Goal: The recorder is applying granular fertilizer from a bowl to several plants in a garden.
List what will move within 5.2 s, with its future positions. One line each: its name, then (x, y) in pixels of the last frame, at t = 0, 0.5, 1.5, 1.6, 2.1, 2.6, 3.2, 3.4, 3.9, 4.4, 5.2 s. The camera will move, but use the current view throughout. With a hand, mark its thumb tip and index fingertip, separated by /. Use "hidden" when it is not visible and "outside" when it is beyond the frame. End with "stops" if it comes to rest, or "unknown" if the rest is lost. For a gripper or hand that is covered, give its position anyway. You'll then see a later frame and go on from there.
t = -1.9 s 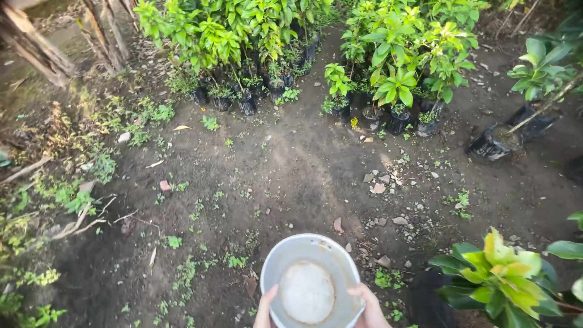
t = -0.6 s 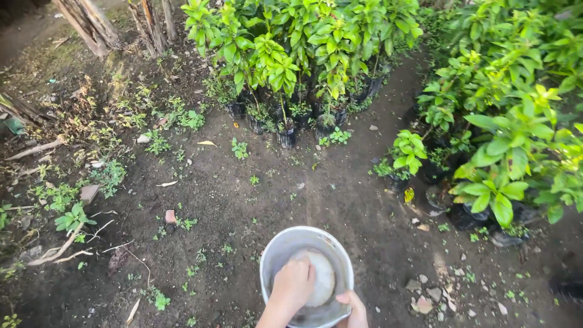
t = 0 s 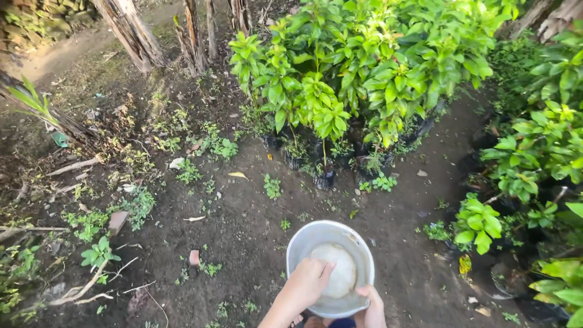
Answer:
metal bowl: (331, 269) (313, 178) (298, 97) (295, 94) (260, 48) (256, 15) (256, 0) outside outside outside outside
left hand: (334, 264)/(328, 276) (325, 173)/(316, 180) (278, 35)/(281, 28) (265, 16)/(269, 6) outside outside (195, 14)/(197, 15) (192, 16)/(195, 18) unknown
right hand: (363, 289)/(349, 277) (337, 183)/(327, 180) (314, 99)/(310, 100) (309, 96)/(307, 97) (266, 48)/(271, 52) (257, 14)/(265, 19) outside/(264, 4) outside outside outside outside

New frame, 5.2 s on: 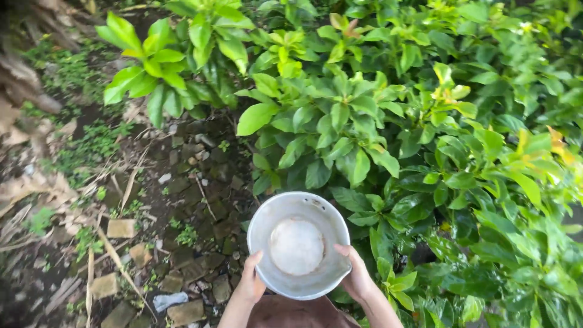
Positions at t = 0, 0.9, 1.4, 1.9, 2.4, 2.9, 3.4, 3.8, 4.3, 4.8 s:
metal bowl: (299, 245) (305, 243) (293, 233) (284, 235) (283, 246) (273, 276) (260, 294) (277, 326) outside outside
left hand: (256, 252)/(273, 243) (270, 250)/(277, 233) (258, 247)/(262, 230) (248, 246)/(253, 225) (240, 235)/(259, 229) (234, 243)/(242, 218) (268, 297)/(256, 292) outside outside outside
right hand: (342, 248)/(327, 243) (293, 241)/(309, 260) (362, 82)/(339, 111) (379, 138)/(382, 121) (333, 267)/(314, 254) (289, 322)/(298, 291) outside/(283, 317) outside outside outside

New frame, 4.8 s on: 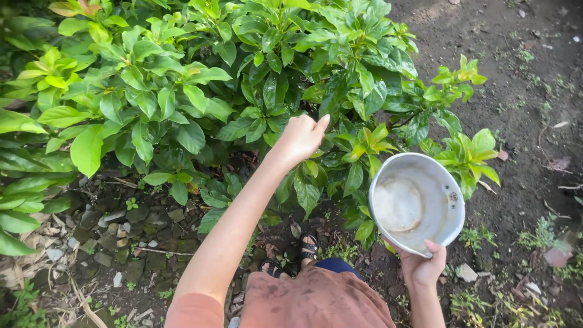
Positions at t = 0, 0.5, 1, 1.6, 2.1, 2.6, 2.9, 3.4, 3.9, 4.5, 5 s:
metal bowl: (416, 204) (377, 184) (322, 190) (297, 199) (330, 199) (337, 199) (324, 201) (305, 196) (306, 206) (360, 212) (400, 203)
left hand: (327, 118)/(318, 143) (355, 149)/(348, 149) (324, 178)/(309, 179) (303, 205)/(283, 219) (228, 177)/(221, 201) (213, 180)/(213, 198) (229, 188)/(223, 194) (301, 184)/(303, 179) (316, 203)/(304, 212) (327, 133)/(311, 155) (319, 123)/(314, 149)
right hand: (427, 241)/(427, 213) (397, 220)/(391, 197) (351, 221)/(347, 196) (325, 224)/(323, 202) (341, 231)/(344, 204) (342, 233)/(347, 205) (334, 235)/(338, 211) (323, 230)/(329, 209) (324, 239)/(331, 214) (372, 247)/(370, 228) (412, 238)/(407, 214)

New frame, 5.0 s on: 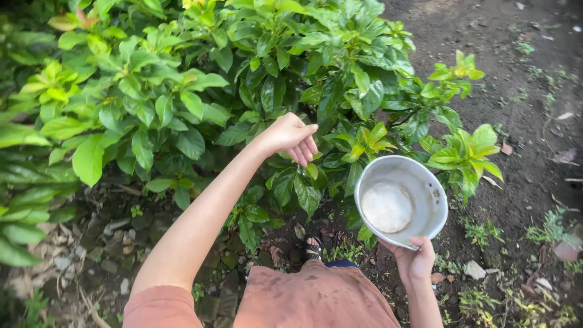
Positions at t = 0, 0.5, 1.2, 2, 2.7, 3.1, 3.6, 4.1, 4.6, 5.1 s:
metal bowl: (401, 202) (371, 174) (282, 175) (253, 176) (282, 168) (265, 160) (227, 149) (237, 156) (250, 164) (278, 162)
left hand: (316, 125)/(312, 151) (287, 146)/(288, 148) (282, 175)/(274, 178) (231, 143)/(217, 163) (17, 18)/(57, 44) (20, 76)/(30, 92) (198, 128)/(204, 124) (246, 145)/(237, 148) (262, 154)/(267, 172) (135, 98)/(136, 120)
right hand: (414, 236)/(409, 213) (395, 203)/(386, 182) (315, 196)/(308, 176) (276, 197)/(277, 179) (296, 194)/(296, 175) (280, 183)/(282, 166) (250, 172)/(253, 154) (261, 186)/(278, 154) (272, 194)/(285, 163) (290, 189)/(302, 163)

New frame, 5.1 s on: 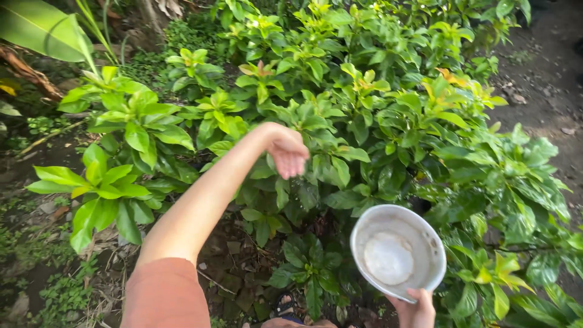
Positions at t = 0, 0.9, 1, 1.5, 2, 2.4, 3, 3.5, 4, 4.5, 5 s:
metal bowl: (398, 253) (409, 263) (412, 263) (420, 254) (426, 269) (425, 273) (418, 261) (405, 248) (403, 260) (400, 274) (376, 271)
left hand: (308, 157)/(299, 173) (335, 80)/(334, 90) (353, 98)/(348, 107) (427, 245)/(420, 239) (427, 268)/(413, 275) (427, 232)/(407, 235) (263, 81)/(276, 95) (230, 133)/(214, 142) (405, 243)/(401, 249) (404, 266)/(394, 263) (373, 266)/(355, 261)
right hand: (411, 290)/(421, 264) (421, 302)/(427, 278) (425, 302)/(428, 279) (434, 300)/(448, 274) (446, 319)/(461, 291) (442, 315)/(449, 291) (431, 299)/(434, 273) (421, 283)/(417, 258) (428, 300)/(429, 275) (423, 314)/(433, 285) (396, 306)/(407, 284)

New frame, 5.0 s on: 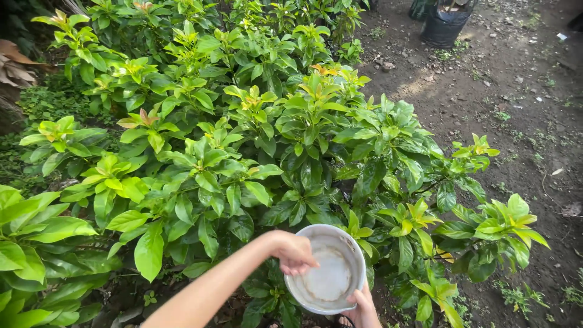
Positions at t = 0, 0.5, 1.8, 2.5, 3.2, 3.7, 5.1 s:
metal bowl: (324, 269) (331, 269) (329, 263) (359, 277) (463, 317) (511, 326) outside
left hand: (317, 267)/(300, 272) (213, 155)/(210, 174) (326, 256)/(323, 240) (385, 231)/(365, 241) (521, 206)/(517, 229) (477, 210)/(461, 212) (265, 321)/outside
right hand: (350, 293)/(354, 266) (355, 297)/(360, 276) (354, 293)/(360, 266) (385, 305)/(386, 276) outside outside outside/(274, 306)

